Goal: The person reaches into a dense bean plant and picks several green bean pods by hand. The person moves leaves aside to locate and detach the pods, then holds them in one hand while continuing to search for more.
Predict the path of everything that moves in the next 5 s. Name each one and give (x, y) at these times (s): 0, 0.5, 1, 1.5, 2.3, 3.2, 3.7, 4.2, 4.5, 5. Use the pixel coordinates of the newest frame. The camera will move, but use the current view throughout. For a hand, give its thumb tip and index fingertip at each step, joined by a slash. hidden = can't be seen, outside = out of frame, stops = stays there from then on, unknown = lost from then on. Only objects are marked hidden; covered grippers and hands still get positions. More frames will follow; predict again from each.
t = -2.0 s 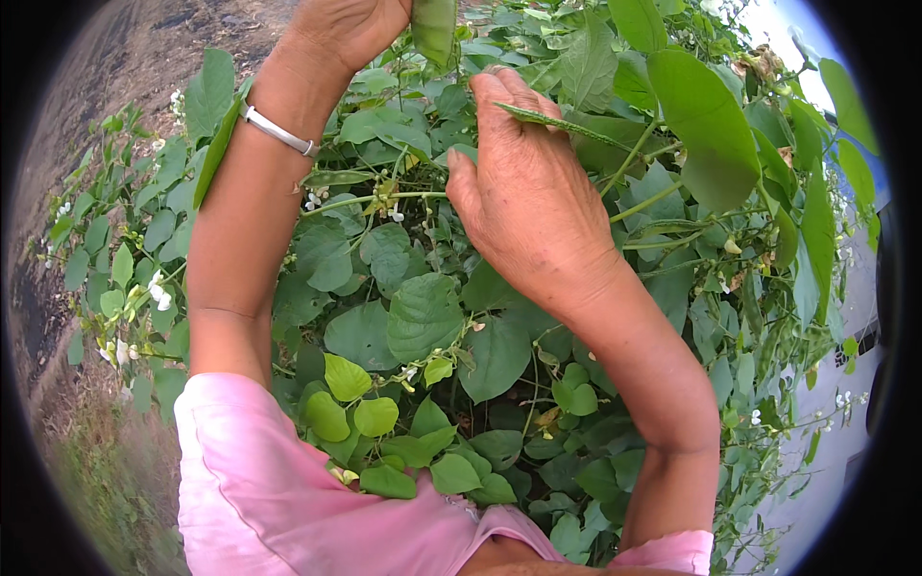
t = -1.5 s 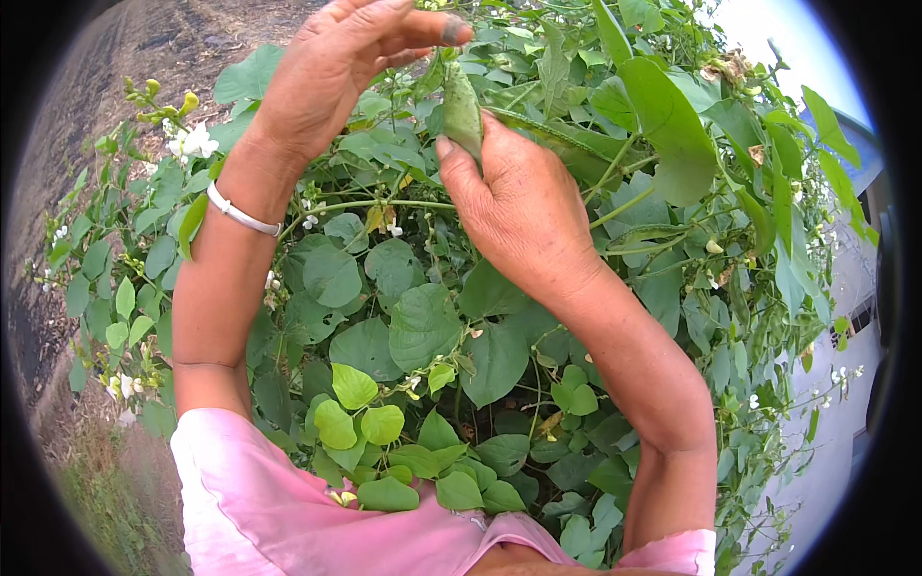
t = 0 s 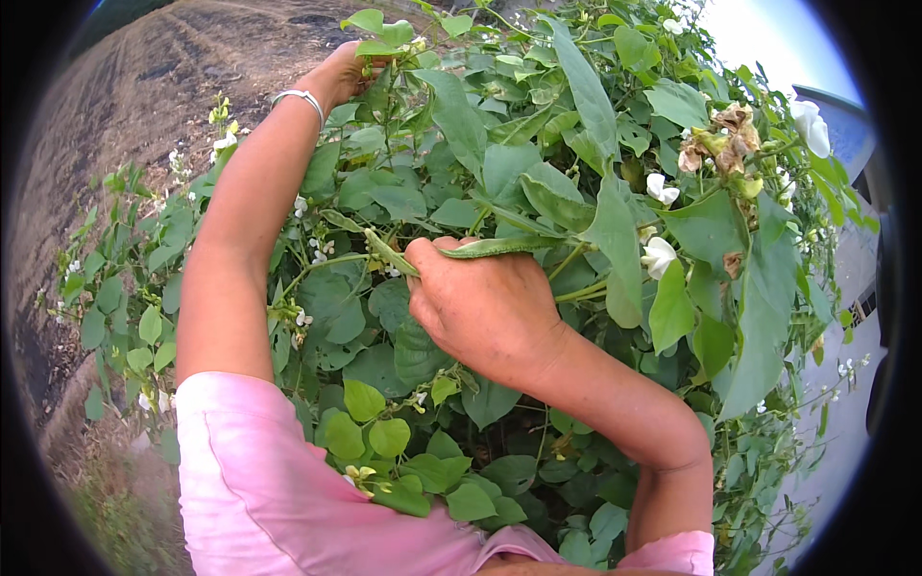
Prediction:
flat green bean pod: (393, 255) (400, 260) (398, 267) (405, 270) (455, 200) (499, 180) hidden hidden hidden hidden
flat green bean pod: hidden hidden (360, 87) (370, 117) (410, 234) (475, 208) hidden hidden hidden hidden
left hand: (393, 51)/(392, 53) (382, 48)/(381, 49) (382, 52)/(391, 54) (375, 45)/(381, 46) (408, 171)/(422, 132) (441, 80)/(466, 83) (440, 101)/(437, 107) (440, 95)/(428, 89) (426, 94)/(402, 92) (438, 99)/(411, 113)
right hand: (422, 288)/(438, 278) (427, 293)/(441, 281) (429, 293)/(440, 283) (438, 299)/(447, 286) (433, 240)/(428, 207) (460, 214)/(449, 203) (430, 274)/(429, 245) (498, 337)/(497, 309) (482, 339)/(482, 311) (478, 346)/(479, 318)

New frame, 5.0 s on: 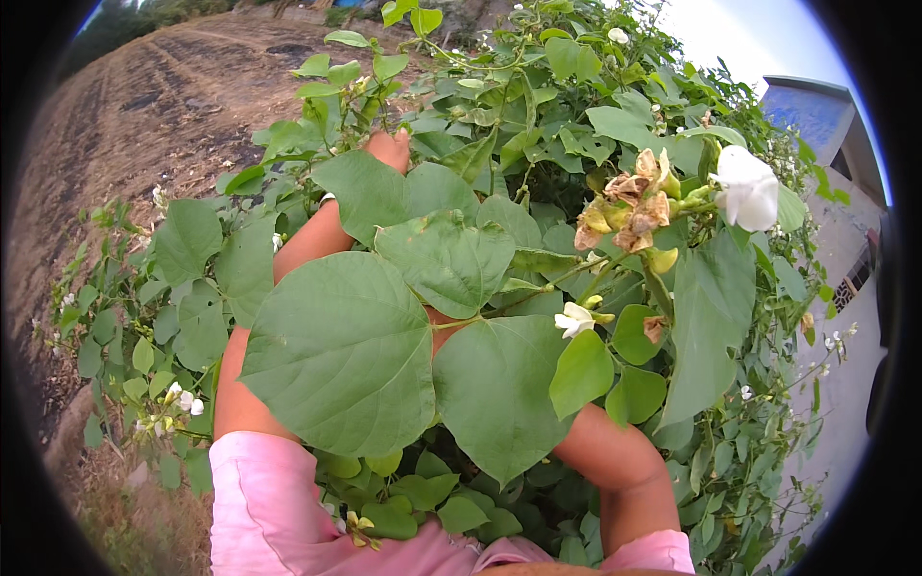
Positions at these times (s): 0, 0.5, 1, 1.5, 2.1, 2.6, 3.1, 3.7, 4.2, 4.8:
flat green bean pod: hidden hidden hidden hidden hidden hidden hidden hidden (380, 346) (372, 303)
small bunch of green bean pods: hidden hidden hidden hidden hidden (395, 135) (441, 143) (414, 154) (420, 165) (232, 259)
left hand: (408, 129)/(384, 144) (409, 150)/(406, 169) (410, 173)/(412, 173) (408, 167)/(407, 172) (383, 173)/(384, 176) (428, 144)/(425, 137) (467, 151)/(461, 146) (433, 167)/(441, 164) (405, 148)/(417, 144) (203, 216)/(209, 207)
right hand: (453, 359)/(453, 334) (429, 354)/(428, 331) (414, 356)/(414, 332) (422, 360)/(424, 338) (417, 361)/(418, 340) (459, 369)/(461, 349) (475, 373)/(479, 354) (473, 370)/(476, 352) (400, 351)/(405, 332) (397, 365)/(406, 347)

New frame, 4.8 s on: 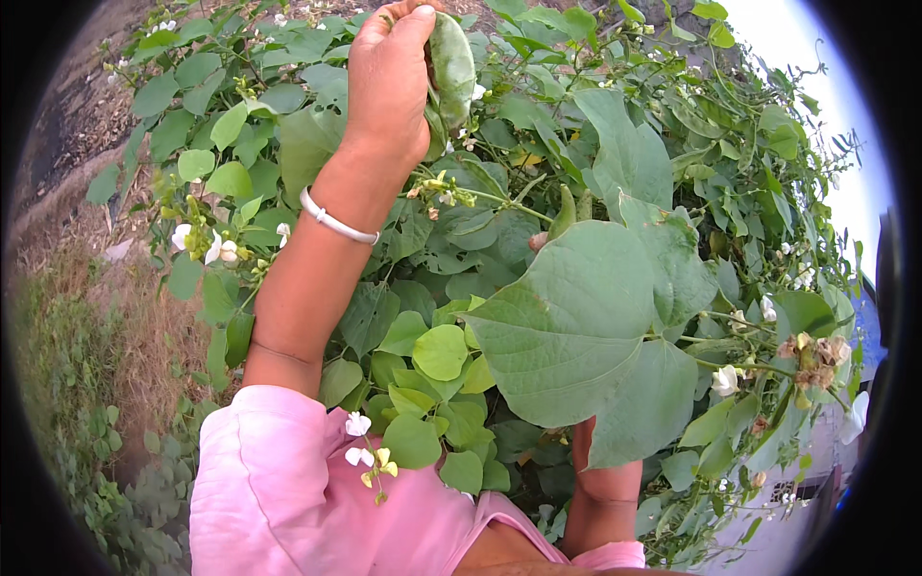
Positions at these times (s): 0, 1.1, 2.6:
flat green bean pod: (563, 216) (593, 508) hidden
small bunch of green bean pods: (449, 75) (552, 557) hidden
left hand: (455, 14)/(464, 12) (558, 562)/(572, 525) (595, 458)/(589, 453)
right hand: (553, 288)/(562, 275) (569, 571)/(588, 470) unknown

